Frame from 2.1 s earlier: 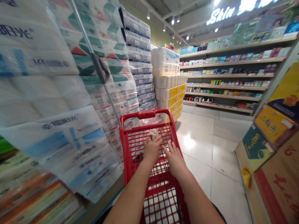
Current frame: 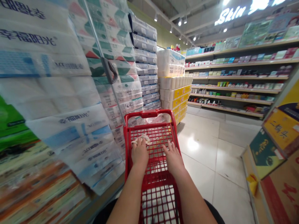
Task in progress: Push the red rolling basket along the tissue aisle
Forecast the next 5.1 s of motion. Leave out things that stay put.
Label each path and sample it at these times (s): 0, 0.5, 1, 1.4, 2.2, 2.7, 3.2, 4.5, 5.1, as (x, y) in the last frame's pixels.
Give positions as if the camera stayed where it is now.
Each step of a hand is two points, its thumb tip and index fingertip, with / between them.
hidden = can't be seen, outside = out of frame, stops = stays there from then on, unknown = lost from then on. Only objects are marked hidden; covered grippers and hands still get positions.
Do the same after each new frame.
crumpled white cloth: (143, 139) (160, 144) (142, 140) (159, 144) (150, 144) (163, 141) (149, 142) (155, 143) (160, 145)
left hand: (143, 147)/(146, 139) (159, 155)/(165, 145) (141, 148)/(143, 140) (159, 155)/(163, 147) (150, 151)/(152, 146) (162, 151)/(166, 146) (150, 151)/(152, 142) (153, 152)/(156, 144) (156, 154)/(161, 146)
right hand: (170, 159)/(163, 145) (171, 159)/(164, 145) (171, 161)/(163, 146) (170, 158)/(163, 146) (173, 162)/(163, 146) (180, 163)/(172, 145) (181, 157)/(172, 142) stops

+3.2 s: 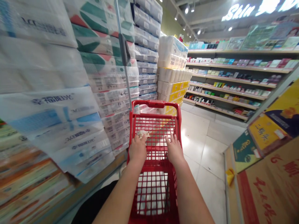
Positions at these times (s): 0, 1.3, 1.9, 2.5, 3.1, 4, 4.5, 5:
crumpled white cloth: (142, 134) (148, 136) (153, 139) (164, 144) (148, 140) (152, 142) (147, 141) (160, 150)
left hand: (143, 144)/(145, 135) (145, 145)/(149, 137) (148, 147)/(154, 140) (157, 156)/(167, 149) (149, 152)/(153, 141) (149, 151)/(155, 143) (144, 147)/(149, 144) (155, 156)/(161, 154)

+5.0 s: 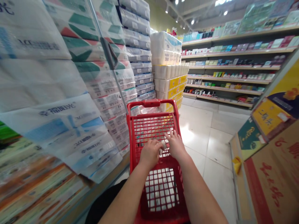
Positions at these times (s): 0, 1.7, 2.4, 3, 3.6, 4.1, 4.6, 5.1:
crumpled white cloth: (162, 145) (145, 154) (151, 156) (144, 163) (147, 161) (149, 155) (154, 148) (145, 157)
left hand: (158, 152)/(163, 149) (149, 173)/(146, 168) (140, 178)/(147, 165) (138, 169)/(142, 154) (141, 166)/(146, 151) (140, 165)/(146, 150) (139, 165)/(146, 151) (144, 163)/(147, 151)
right hand: (170, 145)/(165, 134) (150, 157)/(141, 151) (159, 168)/(147, 162) (150, 164)/(140, 157) (151, 164)/(145, 150) (153, 164)/(143, 157) (151, 160)/(147, 152) (151, 164)/(141, 155)

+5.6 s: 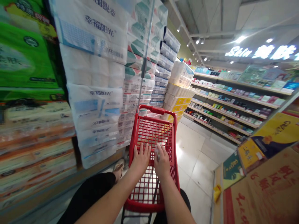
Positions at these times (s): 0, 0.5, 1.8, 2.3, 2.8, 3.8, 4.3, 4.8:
crumpled white cloth: (158, 150) (165, 158) (160, 154) (153, 156) (164, 155) (165, 165) (165, 163) (160, 161)
left hand: (147, 156)/(151, 148) (154, 162)/(159, 154) (148, 161)/(154, 152) (145, 161)/(151, 152) (147, 161)/(153, 152) (150, 164)/(155, 155) stops
right hand: (158, 154)/(158, 145) (164, 163)/(166, 152) (160, 161)/(159, 153) (156, 164)/(155, 152) (163, 160)/(164, 152) (165, 167)/(164, 164) (165, 167)/(164, 161) (163, 166)/(162, 158)

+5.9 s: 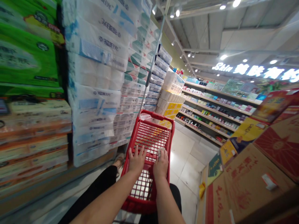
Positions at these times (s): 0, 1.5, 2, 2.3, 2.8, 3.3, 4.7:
crumpled white cloth: (161, 152) (162, 152) (147, 156) (159, 156) (152, 154) (147, 153) (161, 150)
right hand: (160, 158)/(160, 149) (161, 158)/(163, 149) (149, 162)/(146, 156) (160, 158)/(158, 155) (155, 160)/(151, 153) (151, 160)/(146, 153) (161, 156)/(160, 146)

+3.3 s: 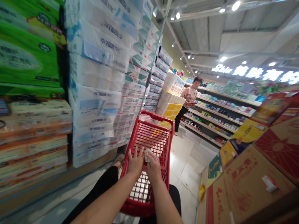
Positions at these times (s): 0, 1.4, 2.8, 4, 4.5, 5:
crumpled white cloth: (148, 154) (161, 151) (150, 153) (149, 155) (152, 157) (159, 153)
right hand: (151, 161)/(146, 154) (162, 157)/(161, 147) (152, 160)/(147, 153) (150, 163)/(145, 155) (153, 163)/(148, 158) (160, 159)/(157, 152)

